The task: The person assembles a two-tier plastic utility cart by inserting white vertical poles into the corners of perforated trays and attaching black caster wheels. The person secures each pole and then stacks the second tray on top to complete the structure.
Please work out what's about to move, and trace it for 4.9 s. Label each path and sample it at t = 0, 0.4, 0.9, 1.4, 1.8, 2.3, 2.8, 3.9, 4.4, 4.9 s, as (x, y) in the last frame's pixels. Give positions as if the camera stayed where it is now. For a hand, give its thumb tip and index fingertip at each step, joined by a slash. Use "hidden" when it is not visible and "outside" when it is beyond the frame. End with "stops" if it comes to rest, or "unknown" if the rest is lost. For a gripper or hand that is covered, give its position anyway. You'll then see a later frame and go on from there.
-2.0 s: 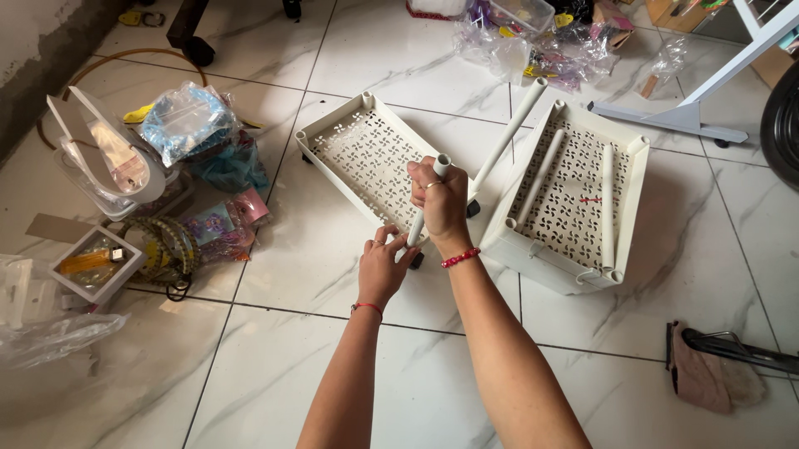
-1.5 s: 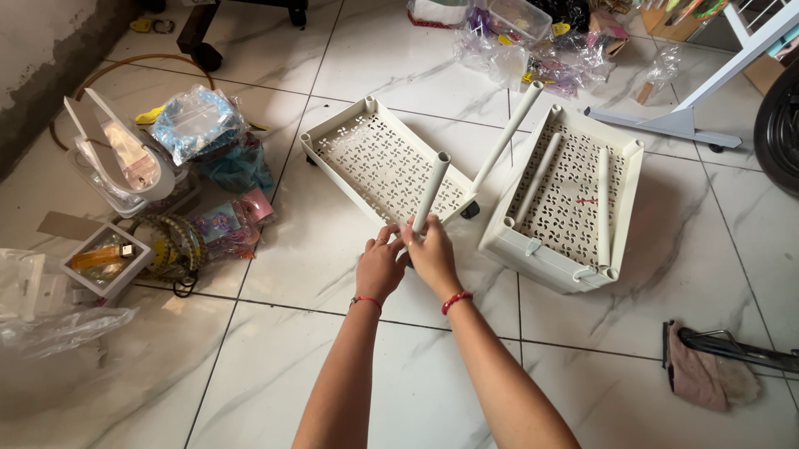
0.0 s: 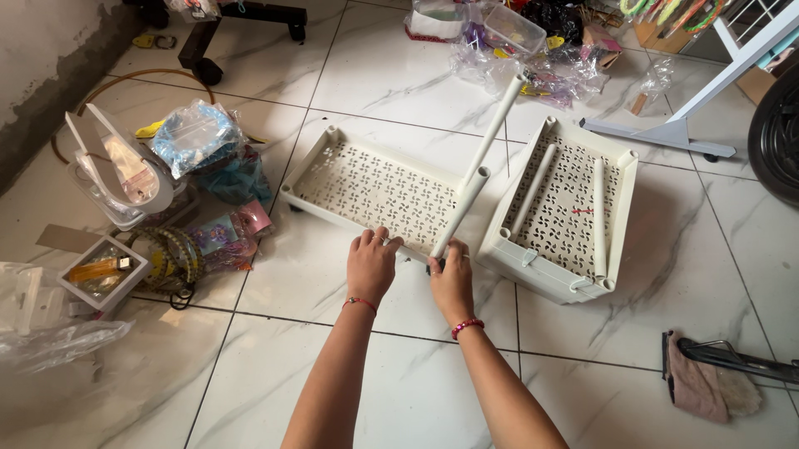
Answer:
white perforated tray with caster wheels: (375, 193) (372, 194) (370, 191) (383, 194) (376, 203) (377, 214) (378, 210) (379, 205) stops
white plastic pole: (458, 215) (468, 205) (477, 186) (502, 171) (498, 148) (496, 135) (494, 135) (469, 98) (455, 89) (455, 89)
left hand: (389, 250)/(400, 241) (382, 242)/(392, 236) (345, 228)/(351, 227) (368, 232)/(373, 236) (383, 243)/(388, 249) (399, 255)/(404, 250) (347, 256)/(345, 258) (391, 292)/(388, 286) (405, 288)/(401, 286) (423, 288)/(418, 277)
right hand: (431, 259)/(446, 240) (440, 253)/(450, 242) (448, 236)/(461, 239) (412, 231)/(422, 236) (411, 228)/(429, 225) (412, 234)/(434, 218) (379, 260)/(413, 243) (414, 250)/(418, 236) (426, 243)/(430, 235) (495, 206)/(497, 202)

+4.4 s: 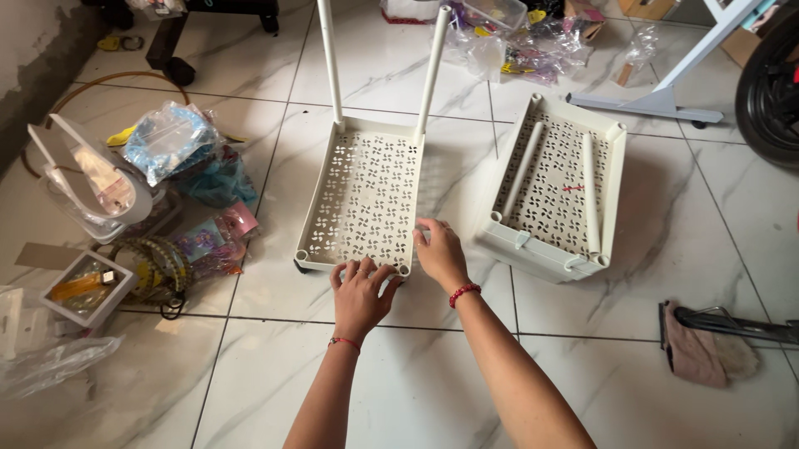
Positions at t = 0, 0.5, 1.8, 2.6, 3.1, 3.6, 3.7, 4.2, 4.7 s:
white plastic pole: (522, 171) (522, 171) (523, 161) (486, 181) (467, 196) (442, 205) (433, 216) (444, 221) (440, 225)
left hand: (396, 280)/(392, 277) (415, 278)/(409, 267) (422, 275)/(415, 266) (424, 275)/(416, 265) (427, 274)/(416, 261) (422, 272)/(417, 258) (418, 275)/(416, 264) (425, 272)/(418, 260) (425, 270)/(418, 260)
right hand: (416, 232)/(420, 223) (482, 189)/(485, 185) (516, 187)/(515, 194) (469, 185)/(465, 184) (451, 198)/(445, 199) (425, 221)/(423, 221) (418, 230)/(418, 229) (445, 186)/(445, 186) (431, 181)/(446, 210)

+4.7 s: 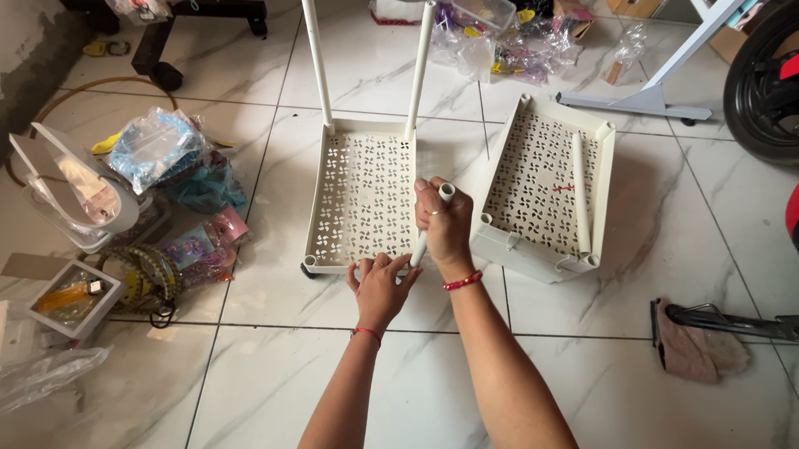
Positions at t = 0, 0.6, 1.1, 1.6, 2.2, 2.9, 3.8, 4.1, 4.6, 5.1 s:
white plastic pole: (419, 69) (419, 69) (419, 69) (419, 69) (419, 69) (376, 70) (374, 63) (374, 63) (374, 63) (388, 59)
white plastic pole: (431, 226) (429, 226) (428, 225) (429, 225) (431, 228) (448, 206) (449, 205) (447, 200) (446, 190) (455, 187)
left hand: (417, 271)/(410, 260) (418, 271)/(409, 261) (418, 271)/(409, 261) (418, 271)/(409, 261) (420, 272)/(410, 262) (435, 254)/(425, 255) (437, 253)/(427, 247) (435, 250)/(424, 242) (416, 245)/(415, 234) (369, 269)/(360, 270)
right hand: (420, 181)/(436, 210) (415, 191)/(436, 215) (418, 184)/(419, 204) (414, 194)/(422, 221) (423, 203)/(429, 197) (429, 229)/(437, 226) (438, 227)/(434, 208) (437, 225)/(440, 203) (467, 205)/(470, 196) (534, 201)/(535, 197)

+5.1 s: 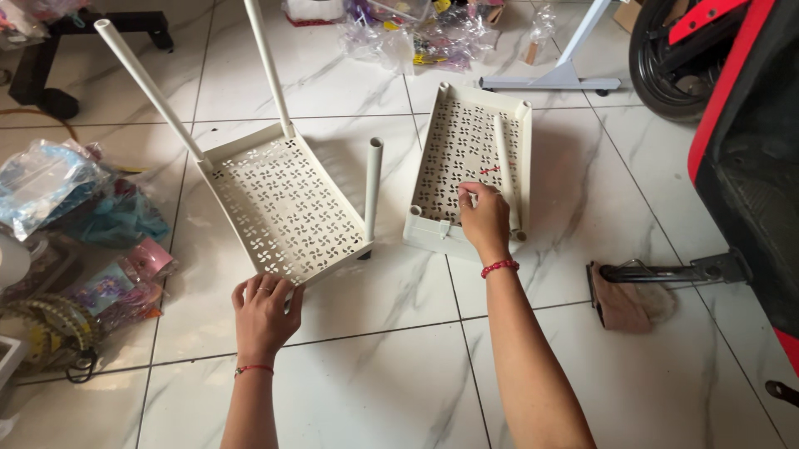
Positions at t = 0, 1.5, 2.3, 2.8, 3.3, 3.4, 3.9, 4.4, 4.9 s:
white plastic pole: (270, 65) (234, 72) (220, 75) (196, 78) stops
white plastic pole: (372, 191) (400, 147) (393, 153) (377, 152) stops
white plastic pole: (506, 171) (489, 164) (483, 157) (414, 183) (365, 224) (362, 223) (319, 241) (307, 248) (312, 248)
left hand: (300, 287)/(291, 289) (357, 264)/(352, 274) (347, 287)/(343, 274) (338, 290)/(330, 279) (335, 292)/(326, 276) (334, 293)/(327, 275) (335, 287)/(326, 272) (339, 286)/(329, 275) (342, 287)/(332, 276)
right hand: (461, 193)/(463, 188) (479, 203)/(485, 199) (444, 180)/(442, 195) (374, 216)/(377, 219) (336, 257)/(346, 247) (335, 259)/(346, 249) (314, 272)/(320, 265) (297, 226)/(304, 226) (297, 210)/(319, 235)

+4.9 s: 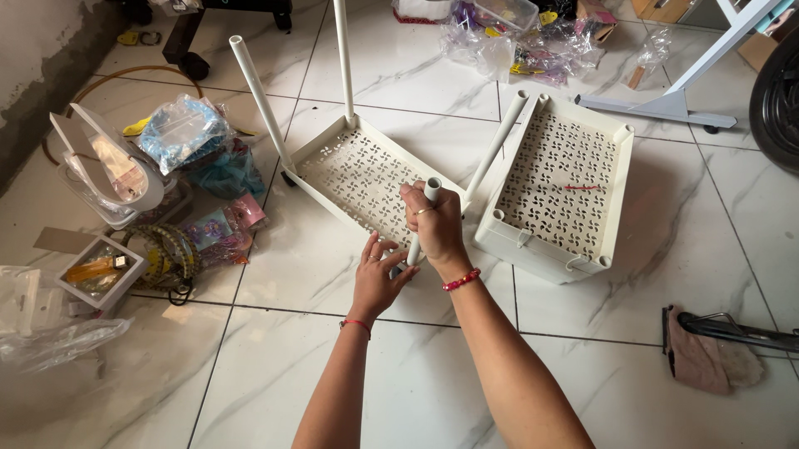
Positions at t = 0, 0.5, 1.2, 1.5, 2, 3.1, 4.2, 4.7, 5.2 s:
white perforated tray with caster wheels: (370, 182) (369, 182) (370, 184) (371, 184) (371, 185) (372, 184) (379, 188) (382, 186) (386, 184)
white plastic pole: (494, 146) (494, 146) (494, 146) (494, 146) (494, 146) (494, 146) (508, 124) (511, 114) (514, 106)
white plastic pole: (422, 222) (424, 222) (438, 217) (446, 218) (425, 223) (426, 223) (454, 210) (471, 202) (483, 196)
left hand: (416, 270)/(408, 258) (416, 271)/(409, 258) (415, 270)/(409, 255) (416, 271)/(410, 256) (415, 270)/(409, 256) (418, 269)/(411, 255) (443, 257)/(433, 245) (458, 250)/(447, 243) (468, 245)/(456, 235)
right hand: (405, 188)/(420, 213) (408, 192)/(426, 215) (435, 180)/(455, 204) (444, 182)/(464, 207) (412, 186)/(419, 212) (405, 195)/(428, 218) (513, 237)/(513, 230) (521, 236)/(518, 227) (531, 234)/(527, 219)

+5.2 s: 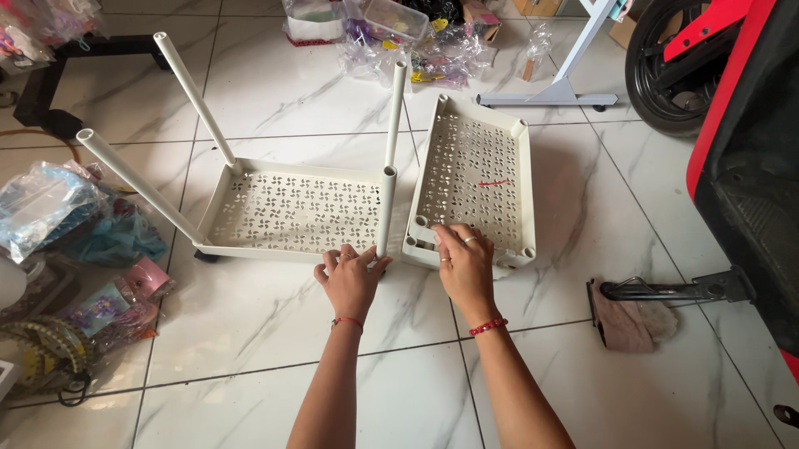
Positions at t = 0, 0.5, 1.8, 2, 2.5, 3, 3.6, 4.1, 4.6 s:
white plastic pole: (197, 102) (180, 122) stops
white plastic pole: (395, 118) (351, 190) stops
white perforated tray with red string: (474, 176) (483, 177) (511, 111) (479, 91) (363, 29) (253, 25) (229, 37) (220, 63) (238, 85)
left hand: (387, 262)/(374, 254) (378, 275)/(367, 242) (387, 119)/(394, 139) (392, 97)/(410, 133) (316, 58)/(341, 91) (253, 66)/(267, 87) (256, 83)/(264, 105) (251, 108)/(255, 125) (257, 119)/(263, 134)
right hand: (441, 243)/(434, 228) (447, 242)/(441, 226) (473, 237)/(460, 209) (464, 239)/(440, 212) (442, 212)/(408, 188) (435, 131)/(437, 112) (407, 114)/(417, 85) stops

